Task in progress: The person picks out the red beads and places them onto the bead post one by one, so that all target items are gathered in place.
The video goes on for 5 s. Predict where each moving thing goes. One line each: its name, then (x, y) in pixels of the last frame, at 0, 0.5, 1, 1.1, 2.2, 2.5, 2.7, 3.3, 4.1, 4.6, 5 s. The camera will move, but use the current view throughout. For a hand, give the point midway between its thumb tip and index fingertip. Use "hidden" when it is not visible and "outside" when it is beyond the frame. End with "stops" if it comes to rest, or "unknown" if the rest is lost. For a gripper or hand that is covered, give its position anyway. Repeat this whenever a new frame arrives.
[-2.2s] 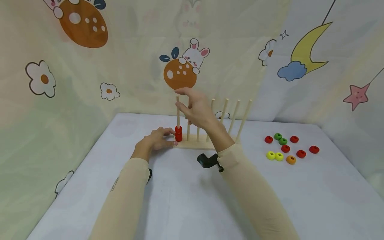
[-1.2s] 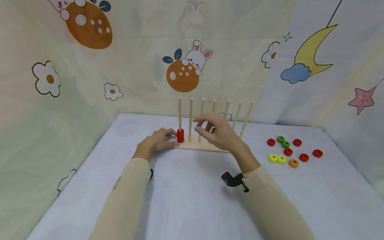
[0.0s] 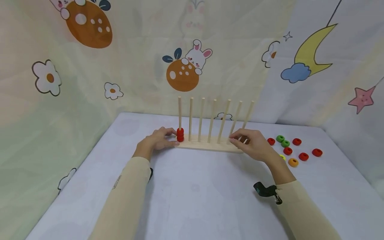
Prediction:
red wooden bead: (271, 141) (271, 141) (271, 141) (271, 141) (271, 141) (268, 141) (266, 142) (270, 136) (267, 134) (258, 135) (255, 135)
right hand: (233, 142) (244, 141) (256, 140) (259, 140) (268, 140) (265, 141) (265, 143) (268, 136) (266, 136) (255, 136) (250, 137)

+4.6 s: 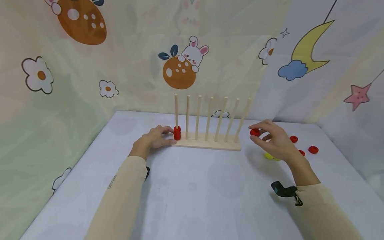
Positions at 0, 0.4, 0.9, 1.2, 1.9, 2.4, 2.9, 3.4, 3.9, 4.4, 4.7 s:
red wooden bead: (255, 133) (251, 133) (245, 134) (241, 134) (224, 131) (215, 126) (209, 123) (204, 122) (197, 118) (189, 112) (185, 108)
right hand: (252, 134) (247, 135) (242, 136) (239, 137) (222, 133) (213, 129) (206, 126) (201, 124) (195, 120) (188, 114) (184, 110)

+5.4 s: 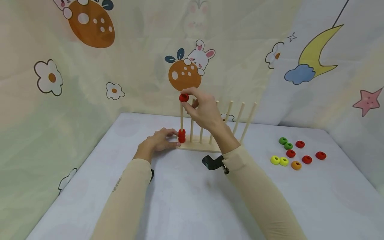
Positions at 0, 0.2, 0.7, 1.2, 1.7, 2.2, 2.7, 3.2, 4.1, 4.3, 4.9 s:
red wooden bead: (184, 98) (183, 97) (181, 129) stops
right hand: (183, 98) (182, 97) (181, 99) (188, 113) (198, 123) (213, 128) (221, 133) (230, 136) (248, 142) (251, 143) (257, 146)

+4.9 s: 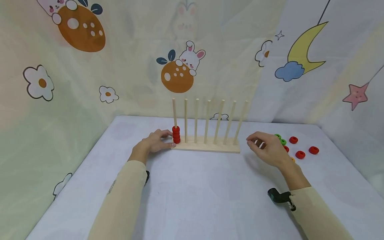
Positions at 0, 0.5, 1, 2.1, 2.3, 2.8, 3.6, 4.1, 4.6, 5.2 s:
red wooden bead: (286, 149) hidden hidden hidden hidden hidden (283, 148) (282, 143) (275, 138) (262, 137)
right hand: (250, 143) (256, 143) (264, 142) (280, 143) (282, 144) (284, 146) (283, 149) (279, 142) (274, 140) (260, 139)

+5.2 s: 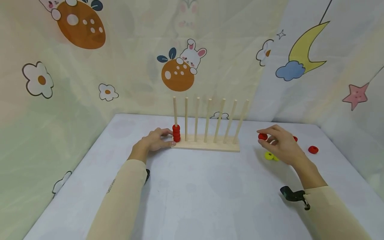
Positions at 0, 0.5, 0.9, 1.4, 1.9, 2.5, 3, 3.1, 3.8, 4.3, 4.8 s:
red wooden bead: (263, 137) (253, 136) (249, 136) (243, 134) (236, 133) (230, 131) (223, 129) (221, 130) (212, 126) (204, 125) (199, 124)
right hand: (260, 139) (252, 139) (248, 139) (242, 137) (233, 136) (227, 133) (221, 131) (219, 132) (210, 128) (202, 127) (196, 125)

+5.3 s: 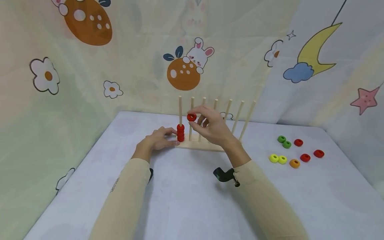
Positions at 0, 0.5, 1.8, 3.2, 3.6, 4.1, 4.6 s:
red wooden bead: (191, 117) (183, 101) (180, 123) stops
right hand: (190, 119) (182, 102) (189, 103) (235, 123) (244, 126) (254, 129) (261, 134)

